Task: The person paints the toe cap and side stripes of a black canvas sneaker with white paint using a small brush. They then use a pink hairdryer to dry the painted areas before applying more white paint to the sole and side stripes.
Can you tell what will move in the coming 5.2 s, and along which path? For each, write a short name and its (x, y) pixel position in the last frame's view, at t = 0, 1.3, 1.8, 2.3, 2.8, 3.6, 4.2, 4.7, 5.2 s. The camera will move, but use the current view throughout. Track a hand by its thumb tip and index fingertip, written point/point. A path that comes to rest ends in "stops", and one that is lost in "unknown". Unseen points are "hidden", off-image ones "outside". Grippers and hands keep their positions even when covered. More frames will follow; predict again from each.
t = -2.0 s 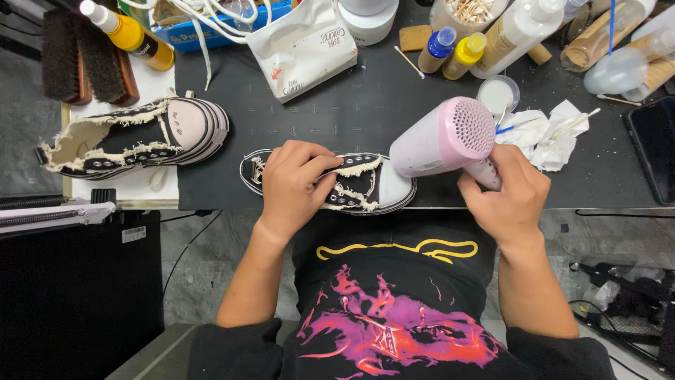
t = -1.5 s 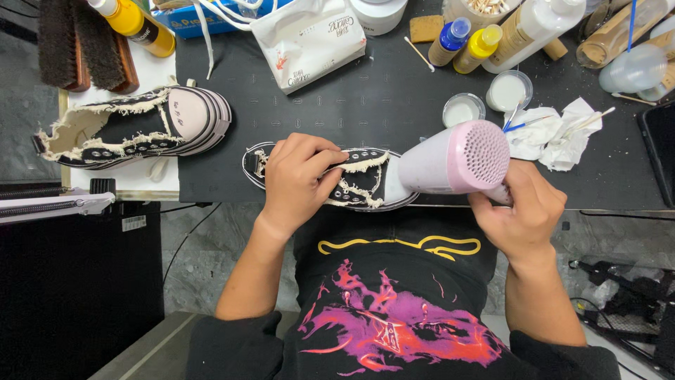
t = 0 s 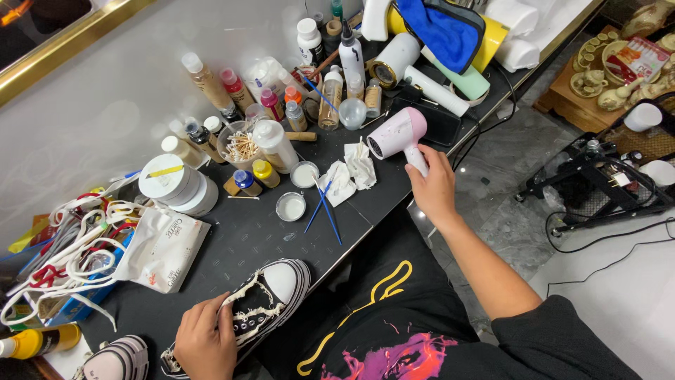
black canvas sneaker with white toe cap: (248, 313) (288, 265) (288, 260) (309, 264) (318, 264) (310, 269) (271, 288) (277, 293) (280, 287)
pink hairdryer: (402, 137) (412, 125) stops
blue flat-tipped paintbrush: (328, 211) (328, 211) (328, 211) (328, 211) (328, 211) (328, 211) (328, 211) (330, 205) (367, 141)
left hand: (226, 302)/(226, 296) (262, 293)/(268, 290) (317, 300)/(271, 285) (328, 287)/(249, 289) (342, 289)/(249, 285) (300, 297)/(240, 274) (257, 300)/(240, 269) (259, 300)/(245, 266) (263, 297)/(249, 261)
right hand: (408, 167)/(419, 146) (311, 231)/(290, 220) (311, 233)/(288, 221) (325, 229)/(301, 246) (306, 260)/(290, 261) (304, 257)/(288, 266) (342, 215)/(325, 208) (351, 205)/(335, 199) (367, 130)/(370, 134)

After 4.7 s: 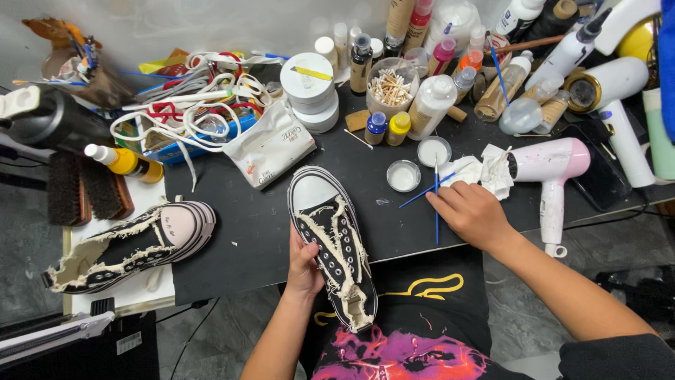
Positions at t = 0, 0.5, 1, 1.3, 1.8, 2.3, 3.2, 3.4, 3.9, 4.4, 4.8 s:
blue flat-tipped paintbrush: (437, 201) (530, 164) (502, 115) (502, 127) (483, 137) (432, 159) (430, 154) (434, 152) (443, 150) (451, 146) (456, 144)
left hand: (317, 243)/(313, 202) (322, 243)/(319, 200) (320, 247)/(313, 201) (319, 244)/(311, 200) (320, 245)/(310, 201) (324, 244)/(310, 199) (327, 243)/(315, 201) (329, 244)/(317, 202) (332, 247)/(318, 203) (332, 257)/(316, 203) (338, 285)/(315, 215)
right hand: (442, 208)/(430, 193) (520, 150)/(516, 154) (489, 109)/(482, 120) (495, 121)/(486, 131) (466, 135)/(464, 141) (413, 163)/(421, 165) (413, 156)/(421, 159) (417, 154)/(424, 159) (423, 150)/(429, 159) (433, 145)/(436, 155) (440, 141)/(440, 153)

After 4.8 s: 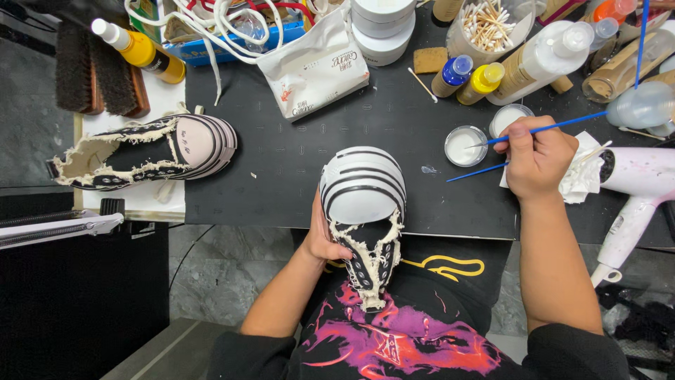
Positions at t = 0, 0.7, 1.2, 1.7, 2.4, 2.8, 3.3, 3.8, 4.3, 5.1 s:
black canvas sneaker with white toe cap: (364, 216) (377, 218) (378, 205) (386, 206) (367, 202) (357, 204) (357, 213) (365, 223) (362, 211) (352, 203)
blue flat-tipped paintbrush: (536, 130) (540, 128) (541, 126) (546, 126) (540, 128) (548, 126) (551, 125) (555, 127) (564, 126) (509, 136)
left hand: (350, 252)/(342, 169) (369, 263)/(353, 186) (397, 241)/(347, 177) (400, 248)/(355, 185) (354, 209)/(344, 153) (319, 177)/(358, 154) (321, 185)/(368, 169) (330, 193)/(378, 178) (327, 183)/(372, 167) (379, 219)/(344, 154)
right hand: (516, 121)/(508, 134) (518, 118)/(510, 132) (522, 117)/(515, 131) (524, 116)/(517, 130) (517, 117)/(509, 126) (526, 112)/(519, 125) (531, 110)/(525, 124) (534, 110)/(526, 124) (542, 110)/(533, 123) (489, 132)/(486, 140)

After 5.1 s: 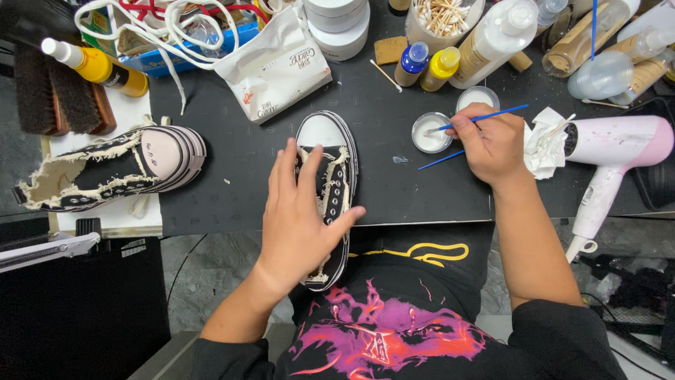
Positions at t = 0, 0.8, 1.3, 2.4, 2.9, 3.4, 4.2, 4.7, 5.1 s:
black canvas sneaker with white toe cap: (327, 198) (330, 201) (317, 201) (307, 193) (316, 193) (320, 187) (313, 182) stops
blue flat-tipped paintbrush: (477, 118) (455, 121) (467, 120) (510, 118) (508, 114) (494, 116) (524, 118) (461, 200) (439, 205)
left hand: (356, 212)/(313, 151) (331, 209)/(315, 214) (307, 202)/(286, 208) (300, 170)/(287, 168) (315, 166)/(299, 174) (339, 160)/(320, 158) (351, 219)/(340, 157) stops
right hand: (457, 115)/(456, 124) (435, 118)/(445, 126) (441, 116)/(450, 124) (478, 106)/(476, 119) (494, 105)/(480, 116) (480, 110)/(471, 119) (530, 107)/(520, 116) (441, 201)/(431, 196) (416, 207)/(411, 197)

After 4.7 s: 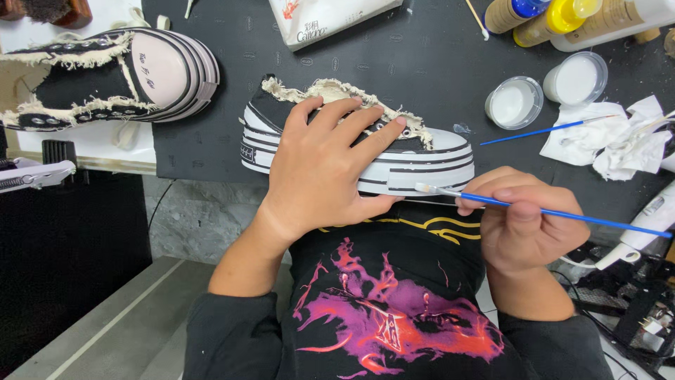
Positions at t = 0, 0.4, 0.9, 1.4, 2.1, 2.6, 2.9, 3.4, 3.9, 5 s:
black canvas sneaker with white toe cap: (356, 146) (356, 145) (357, 145) (357, 146) (357, 145) (356, 145) (355, 147) (342, 156) (338, 158) (355, 152)
blue flat-tipped paintbrush: (548, 211) (519, 213) (541, 212) (513, 212) (535, 216) (551, 211) (555, 216) (508, 206) (501, 195) (522, 207)
left hand: (393, 197)/(403, 121) (398, 198)/(404, 121) (396, 199)/(405, 121) (395, 201)/(404, 124) (396, 201)/(405, 124) (392, 201)/(402, 124) (387, 200)/(398, 126) (372, 202)/(382, 132) (370, 200)/(378, 133) (381, 196)/(395, 129)
right hand: (525, 209)/(502, 195) (491, 211)/(478, 192) (515, 201)/(496, 190) (481, 204)/(471, 188) (503, 203)/(485, 192) (526, 198)/(505, 189) (527, 206)/(507, 196) (486, 195)/(467, 192) (487, 188)/(463, 189) (500, 200)/(484, 191)

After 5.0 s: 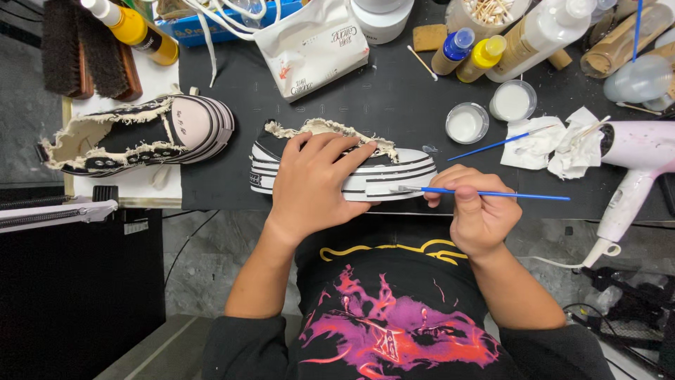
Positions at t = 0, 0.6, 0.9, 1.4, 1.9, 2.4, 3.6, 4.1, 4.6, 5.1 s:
black canvas sneaker with white toe cap: (342, 167) (341, 166) (339, 167) (328, 173) (334, 171) (337, 172) (346, 169) stops
blue flat-tipped paintbrush: (482, 193) (482, 197) (497, 191) (473, 186) (471, 168) (472, 170) (530, 159) (555, 157) (540, 165) (468, 193)
right hand: (462, 189)/(451, 186) (465, 190)/(453, 189) (478, 182)/(463, 184) (460, 181)/(441, 185) (472, 162)/(452, 170) (477, 161)/(455, 169) (541, 147)/(517, 155) (575, 148)/(534, 156) (554, 161)/(520, 165) (443, 188)/(441, 184)

